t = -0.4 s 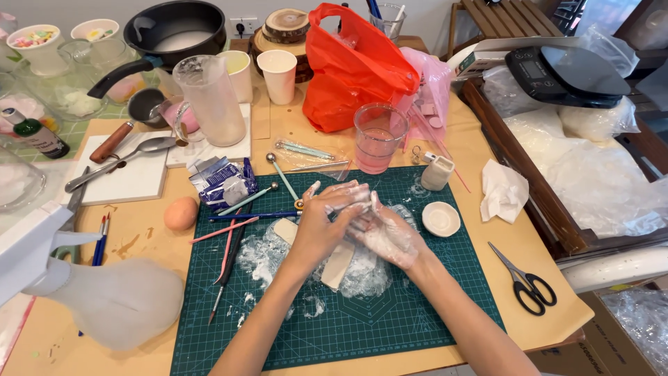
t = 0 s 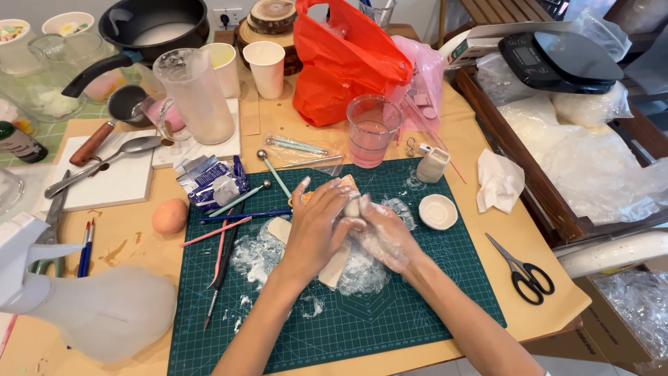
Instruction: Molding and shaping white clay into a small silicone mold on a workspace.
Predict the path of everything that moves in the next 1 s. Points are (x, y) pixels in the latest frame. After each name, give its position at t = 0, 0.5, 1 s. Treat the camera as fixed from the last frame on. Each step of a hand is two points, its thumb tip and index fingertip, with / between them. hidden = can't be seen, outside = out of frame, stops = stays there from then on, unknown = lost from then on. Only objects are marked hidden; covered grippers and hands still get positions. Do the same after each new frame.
left hand: (357, 225)/(355, 194) (343, 217)/(354, 201) (353, 219)/(357, 196)

